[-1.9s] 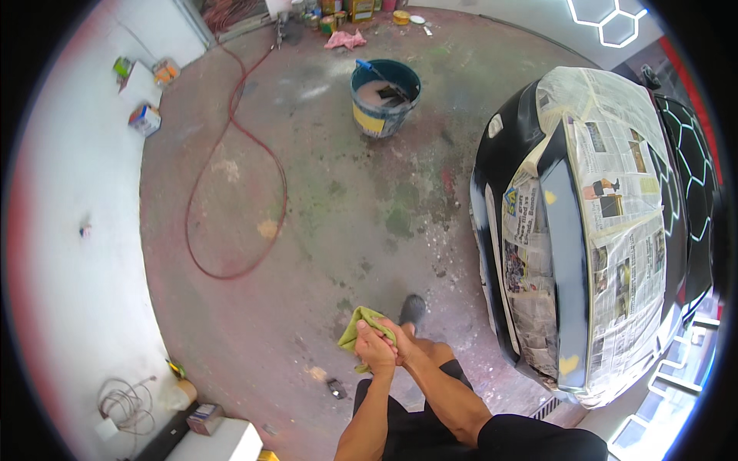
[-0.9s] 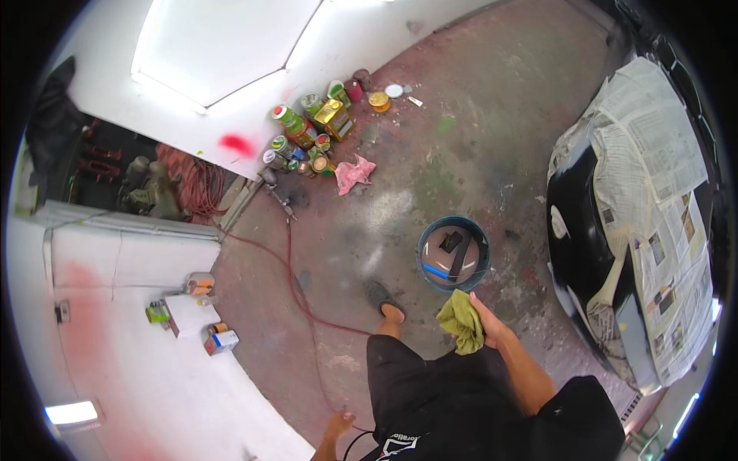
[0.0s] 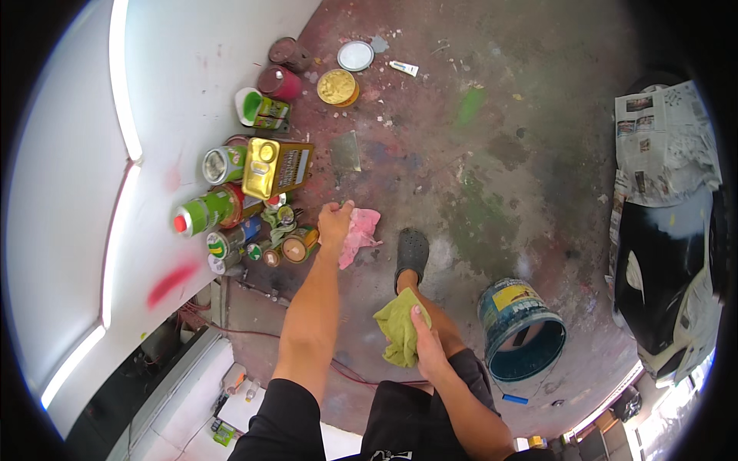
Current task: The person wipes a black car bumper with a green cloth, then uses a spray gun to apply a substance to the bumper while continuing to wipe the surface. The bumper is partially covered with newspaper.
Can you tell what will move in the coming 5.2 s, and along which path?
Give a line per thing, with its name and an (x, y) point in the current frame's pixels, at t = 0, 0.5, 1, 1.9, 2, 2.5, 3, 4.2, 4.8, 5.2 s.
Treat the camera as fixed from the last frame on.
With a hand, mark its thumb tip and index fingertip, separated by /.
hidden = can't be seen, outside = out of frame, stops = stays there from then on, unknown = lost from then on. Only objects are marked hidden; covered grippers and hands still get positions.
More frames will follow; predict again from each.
green cloth: (400, 327) (410, 287) (372, 340) outside outside (553, 456) (591, 395) (603, 365) stops
flat metal scraper: (345, 152) (344, 150) (349, 219) outside outside (583, 442) (615, 382) (641, 339) (636, 331) (635, 329)
left hand: (349, 202)/(338, 206) (353, 159)/(324, 167) (346, 222)/(341, 216) outside outside (573, 451)/(576, 440) (616, 381)/(625, 379) (640, 343)/(644, 344) (634, 337)/(641, 336) (634, 335)/(641, 334)
right hand: (415, 308)/(396, 316) (426, 274)/(410, 286) (389, 317)/(377, 345) outside outside/(517, 459) (563, 452)/(559, 447) (597, 395)/(596, 388) (609, 367)/(607, 357) stops

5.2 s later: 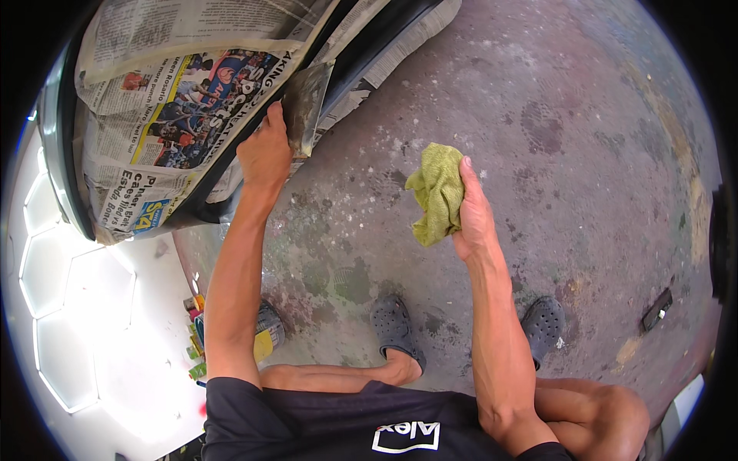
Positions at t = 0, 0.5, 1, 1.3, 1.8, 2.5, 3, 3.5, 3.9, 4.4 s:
green cloth: (437, 194) (431, 197) (432, 197) (433, 196) (434, 192) (335, 114) (311, 84) (308, 83) (294, 96) (278, 113)
flat metal scraper: (306, 107) (320, 92) (310, 106) (318, 85) (299, 120) (190, 307) (197, 292) (203, 288) stops
left hand: (279, 129)/(274, 105) (284, 116)/(286, 89) (284, 127)/(282, 101) (288, 108)/(290, 84) (277, 144)/(274, 118) (218, 307)/(234, 283) (222, 294)/(238, 278) (228, 291)/(242, 276) (235, 289)/(249, 274) (237, 291)/(251, 279)
right hand: (468, 158)/(434, 164) (441, 175)/(443, 169) (443, 172)/(445, 170) (446, 166)/(443, 169) (454, 156)/(452, 167) (335, 70)/(340, 79) (319, 57)/(326, 51) (317, 57)/(321, 50) (307, 66)/(313, 60) (292, 84)/(296, 81)

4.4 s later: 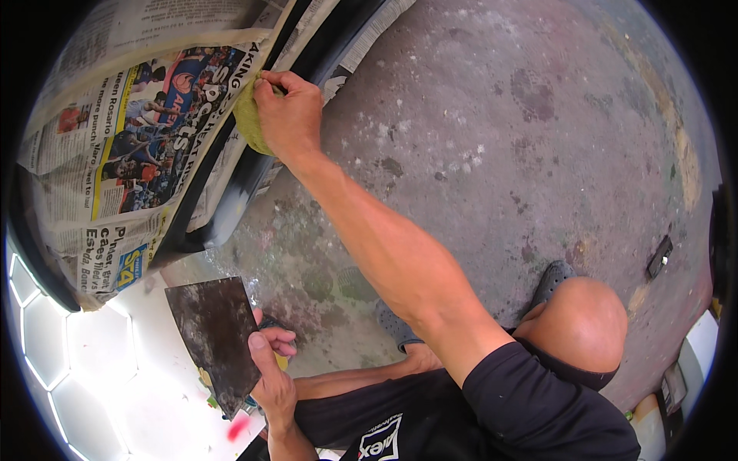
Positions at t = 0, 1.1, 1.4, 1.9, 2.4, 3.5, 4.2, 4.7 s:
green cloth: (249, 118) (260, 105) (261, 92) (246, 116) (299, 171) (247, 434) (239, 453) (241, 441)
flat metal scraper: (216, 338) (228, 323) (226, 332) (225, 326) (297, 295) (363, 416) (270, 405) (231, 370)
left hand: (250, 333)/(260, 312) (259, 321)/(266, 301) (258, 326)/(266, 308) (260, 323)/(263, 300) (287, 335)/(291, 320) (327, 457)/(345, 446) (251, 442)/(251, 440) (259, 418)/(265, 417)
right hand: (260, 82)/(263, 78) (277, 58)/(283, 59) (277, 56)/(285, 57) (265, 75)/(271, 80) (304, 119)/(287, 126) (190, 400)/(236, 397) (235, 451)/(240, 443) (236, 430)/(240, 433)

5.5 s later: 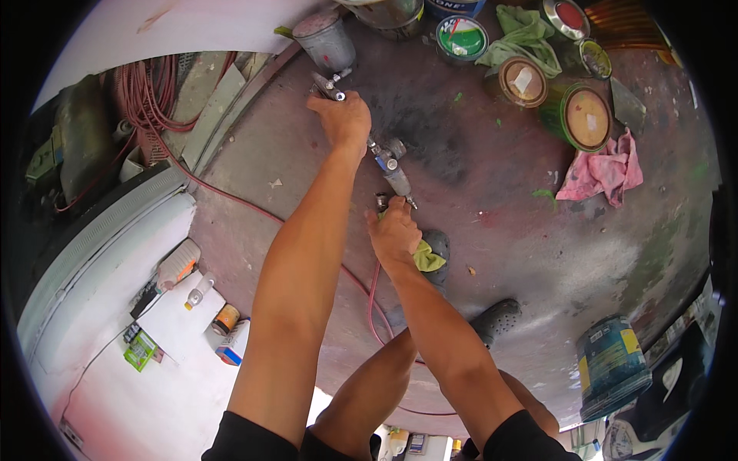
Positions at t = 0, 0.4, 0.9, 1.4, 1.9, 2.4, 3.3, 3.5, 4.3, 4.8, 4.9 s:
green cloth: (427, 257) (387, 324) outside outside outside outside outside outside outside outside outside
metal spray gun: (344, 98) (220, 180) hidden hidden hidden hidden outside outside (156, 442) (214, 446) (230, 441)
red air hose: (372, 294) (372, 330) (336, 279) (368, 350) (465, 453) (403, 444) (176, 326) (182, 298) (247, 231) (312, 432) (312, 426)
left hand: (355, 90)/(326, 95) (210, 153)/(213, 147) unknown
right hand: (371, 214)/(392, 204) (387, 294)/(398, 269) outside outside outside outside outside outside (143, 437)/(180, 433) (151, 351)/(153, 332) (144, 345)/(146, 337)

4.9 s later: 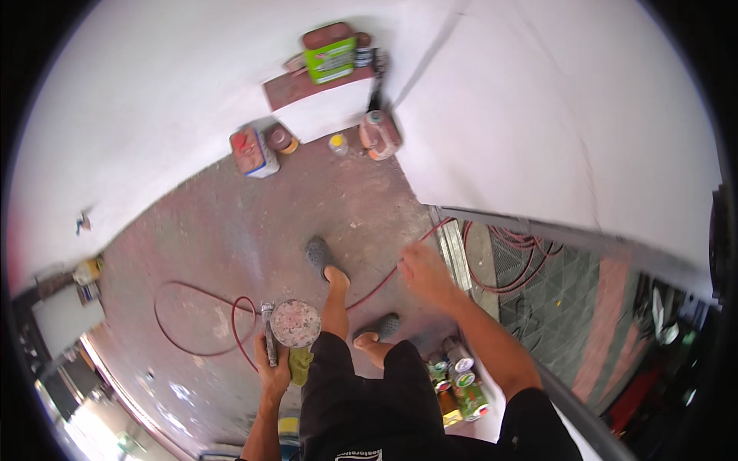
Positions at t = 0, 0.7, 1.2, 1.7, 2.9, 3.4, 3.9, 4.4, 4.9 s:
green cloth: (300, 365) (307, 354) (280, 391) (280, 393) (211, 350) (220, 339) (222, 335) (214, 331) (213, 319)
metal spray gun: (285, 327) (266, 342) (268, 337) (292, 336) (151, 308) (164, 298) (167, 293) (159, 286) (164, 268)
red air hose: (208, 293) (211, 294) (178, 365) (125, 337) (85, 321) (95, 316) (95, 316) (91, 320) (91, 313)
black power cord with plug: (575, 85) (502, 135) (208, 283) (119, 298) outside outside outside stops
left hand: (282, 344)/(270, 330) (282, 348)/(280, 342) (262, 350)/(246, 315) (282, 352)/(269, 314) (168, 329)/(175, 315) (174, 322)/(177, 311) (176, 317)/(174, 304) (168, 309)/(171, 293) (169, 294)/(171, 280)
right hand: (403, 266)/(402, 252) (358, 198)/(367, 199) (308, 316)/(287, 306) (158, 152)/(173, 173) unknown

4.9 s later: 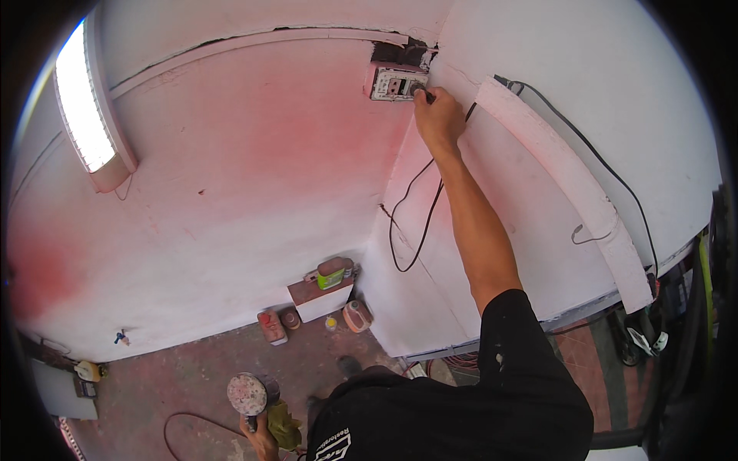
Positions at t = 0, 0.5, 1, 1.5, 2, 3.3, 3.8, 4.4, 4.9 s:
green cloth: (284, 425) (285, 414) (299, 416) (299, 406) (300, 411) (300, 416) stops
metal spray gun: (250, 396) (253, 383) (276, 386) (275, 375) (280, 378) (276, 387) (281, 380) (281, 385) (281, 386)
red air hose: (181, 414) (179, 409) (173, 399) stops
black power cord with plug: (439, 190) (440, 180) (474, 178) (465, 173) (476, 183) (428, 200) (435, 206) (429, 187) (425, 180)
left hand: (259, 410)/(251, 405) (263, 400)/(255, 391) (278, 399)/(265, 393) (277, 389)/(270, 382) (279, 393)/(268, 386) (280, 401)/(274, 392) (283, 396)/(278, 387) (286, 400)/(281, 391) (285, 401)/(280, 393)
right hand: (417, 92)/(427, 95) (418, 94)/(426, 97) (427, 97)/(439, 91) (428, 96)/(438, 91) (445, 106)/(455, 103) (414, 122)/(416, 112) (408, 120)/(412, 106) (422, 108)/(434, 104) (419, 108)/(429, 106)

